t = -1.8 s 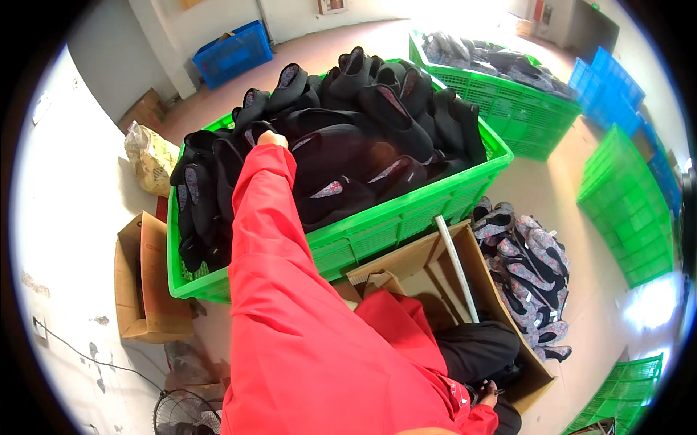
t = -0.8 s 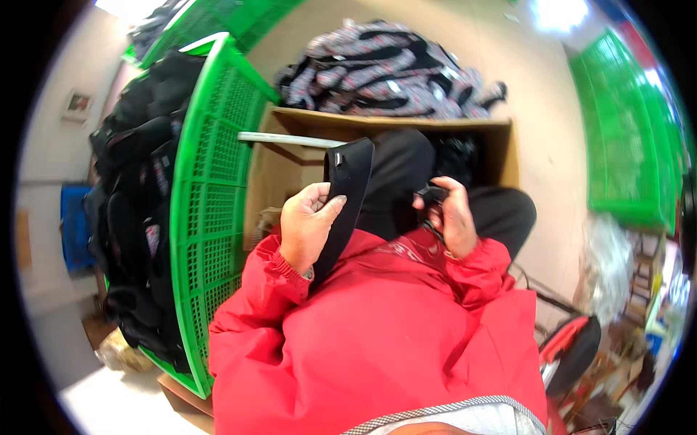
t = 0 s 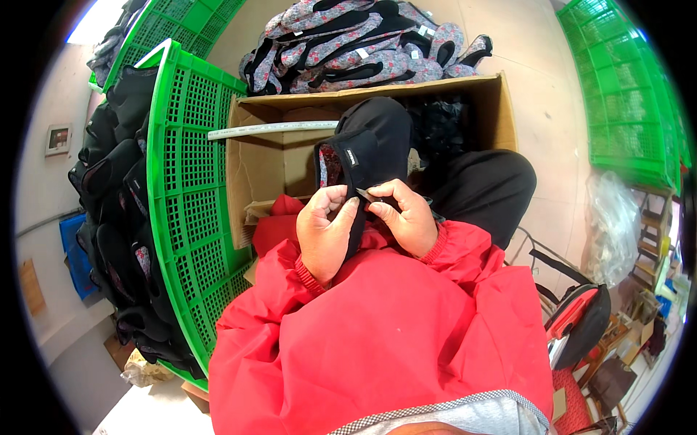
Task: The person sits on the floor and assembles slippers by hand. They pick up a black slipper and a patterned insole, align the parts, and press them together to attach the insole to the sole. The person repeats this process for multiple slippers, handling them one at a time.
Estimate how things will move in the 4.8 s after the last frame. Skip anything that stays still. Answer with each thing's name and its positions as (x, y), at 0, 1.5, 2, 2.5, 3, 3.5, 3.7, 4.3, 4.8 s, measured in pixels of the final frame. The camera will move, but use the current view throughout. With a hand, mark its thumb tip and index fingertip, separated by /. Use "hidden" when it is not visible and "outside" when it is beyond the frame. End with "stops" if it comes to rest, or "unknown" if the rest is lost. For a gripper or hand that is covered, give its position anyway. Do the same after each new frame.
small thread snips: (371, 197) (424, 162) (382, 202) (381, 199) (382, 199) (382, 199) (383, 198) (400, 165) (459, 160)
left hand: (353, 201)/(348, 191) (360, 202)/(355, 192) (353, 195)/(356, 189) (355, 196)/(360, 190) (359, 196)/(364, 192) (360, 198)/(365, 193) (360, 197)/(364, 193) (375, 202)/(373, 197) (384, 213)/(381, 202)
right hand: (371, 206)/(373, 195) (410, 170)/(413, 158) (375, 213)/(385, 198) (373, 208)/(385, 195) unknown

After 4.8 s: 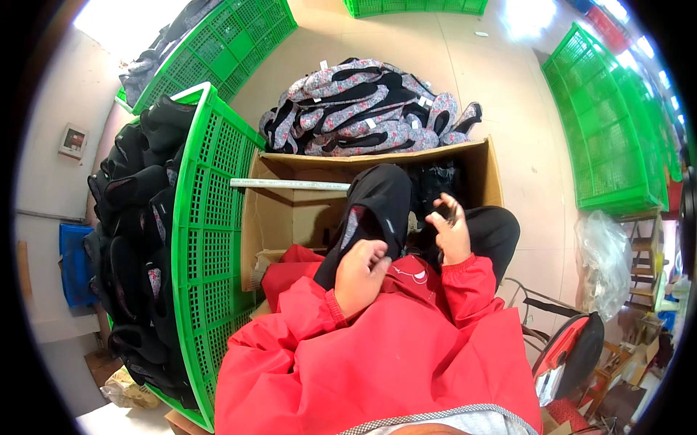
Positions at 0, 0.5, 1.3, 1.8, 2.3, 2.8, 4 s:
black slipper with floral lining: (357, 234) (380, 253) (99, 211) (112, 299) stops
small thread snips: (450, 214) (455, 217) (448, 217) (449, 221) (443, 224) (441, 227) (434, 225)
left hand: (387, 260)/(385, 249) (353, 267)/(350, 244) (131, 291)/(131, 284) (179, 261)/(172, 255) (273, 171)/(269, 159) (348, 72)/(334, 51) (382, 143)/(374, 109)
right hand: (433, 214)/(441, 197) (440, 214)/(433, 213) (443, 203)/(438, 200) (438, 208)/(436, 212) (434, 221)/(430, 216) (430, 226)/(429, 220) (423, 226)/(422, 220)

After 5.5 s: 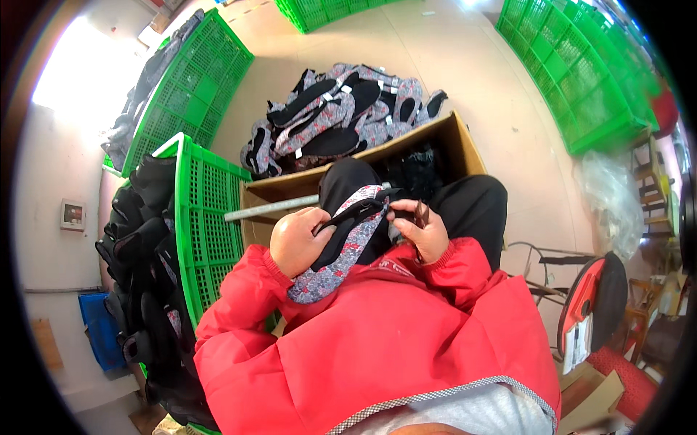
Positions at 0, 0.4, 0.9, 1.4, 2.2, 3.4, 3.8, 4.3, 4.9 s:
small thread snips: (419, 213) (417, 217) (420, 217) (419, 218) (435, 189) (419, 210) (421, 210) (405, 198) (396, 195)
inside-out floral slipper: (340, 241) (361, 256) (356, 253) (357, 254) (367, 247) (387, 254) (387, 252) (372, 246) (374, 250)
left hand: (331, 231)/(327, 224) (352, 249)/(349, 239) (340, 207)/(339, 207) (372, 175)/(371, 171) (373, 145)/(374, 149) (369, 132)/(375, 137) (377, 135)/(383, 137) (371, 172)/(371, 174) (395, 223)/(394, 214)
right hand: (398, 221)/(394, 206) (395, 225)/(396, 215) (401, 223)/(400, 216) (401, 223)/(399, 217) (430, 186)/(424, 183) (426, 220)/(413, 213) (426, 217)/(414, 213) (408, 203)/(399, 202) (397, 193)/(387, 195)

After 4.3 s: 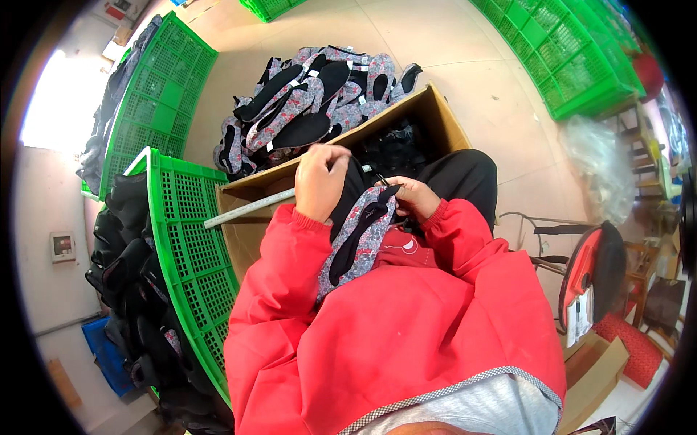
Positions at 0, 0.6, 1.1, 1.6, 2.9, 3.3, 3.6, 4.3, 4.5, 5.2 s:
small thread snips: (386, 183) (375, 180) (385, 191) (396, 204) (387, 191) (386, 191) (393, 186) (391, 197) (393, 195) (380, 204)
inside-out floral slipper: (357, 237) (359, 242) (348, 240) (351, 239) (354, 237) (354, 238) (354, 239) (353, 246) (354, 251) (360, 237)
left hand: (345, 160)/(346, 162) (378, 212)/(375, 202) (380, 185)/(375, 188) (385, 172)/(381, 179) (389, 174)/(386, 181) (389, 174)/(387, 181) (382, 164)/(386, 169) (361, 204)/(368, 186) (366, 200)/(380, 193) (349, 198)/(352, 189)
right hand: (389, 187)/(379, 187) (377, 178)/(366, 180) (390, 185)/(382, 185) (408, 200)/(394, 206) (392, 188)/(389, 197) (391, 188)/(390, 197) (402, 184)/(396, 194) (386, 212)/(384, 199) (386, 209)/(384, 194) (369, 214)/(373, 198)

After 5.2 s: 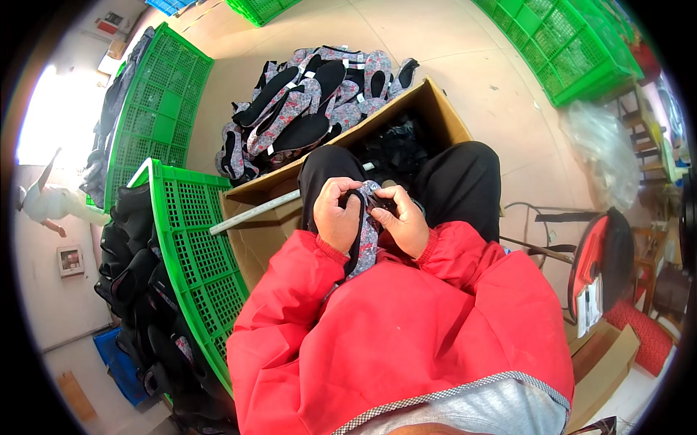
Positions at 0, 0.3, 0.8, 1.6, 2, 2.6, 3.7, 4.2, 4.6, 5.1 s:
small thread snips: (383, 201) (381, 200) (394, 189) (414, 142) (410, 167) (392, 187) (391, 199) (385, 213) stops
inside-out floral slipper: (365, 236) (364, 234) (367, 237) (404, 213) (387, 222) (392, 238) (364, 240) (351, 244) (350, 239) (349, 238)
left hand: (352, 197)/(355, 188) (351, 196)/(355, 186) (360, 199)/(358, 188) (389, 164)/(389, 150) (372, 186)/(375, 169) (369, 228)/(395, 222) (361, 196)/(355, 193) (336, 208)/(333, 186) (348, 195)/(351, 184) (349, 185)/(347, 182)
right hand: (373, 212)/(377, 196) (372, 210)/(373, 198) (376, 200)/(380, 185) (400, 151)/(396, 136) (407, 177)/(389, 160) (379, 211)/(378, 206) (374, 218)/(376, 209) (370, 222)/(381, 218) stops

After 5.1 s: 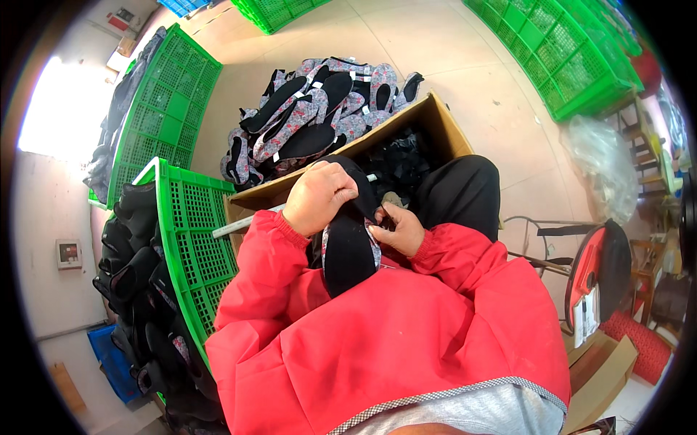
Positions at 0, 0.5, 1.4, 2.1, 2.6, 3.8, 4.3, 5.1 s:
small thread snips: (387, 221) (380, 199) (372, 197) (364, 193) (387, 207) (392, 213) (390, 215) (389, 206)
inside-out floral slipper: (351, 246) (351, 244) (350, 242) (349, 241) (352, 243) (342, 243) (313, 214) (328, 221)
left hand: (353, 194)/(351, 191) (352, 186)/(350, 186) (354, 180)/(354, 183) (356, 178)/(357, 183) (372, 138)/(371, 132) (304, 211)/(307, 204) (263, 211)/(269, 204) (345, 221)/(343, 218)
right hand: (371, 230)/(380, 224) (379, 208)/(381, 196) (373, 203)/(377, 196) (367, 201)/(373, 191) (369, 216)/(381, 199) (378, 223)/(376, 206) (373, 231)/(369, 208) (376, 211)/(374, 206)

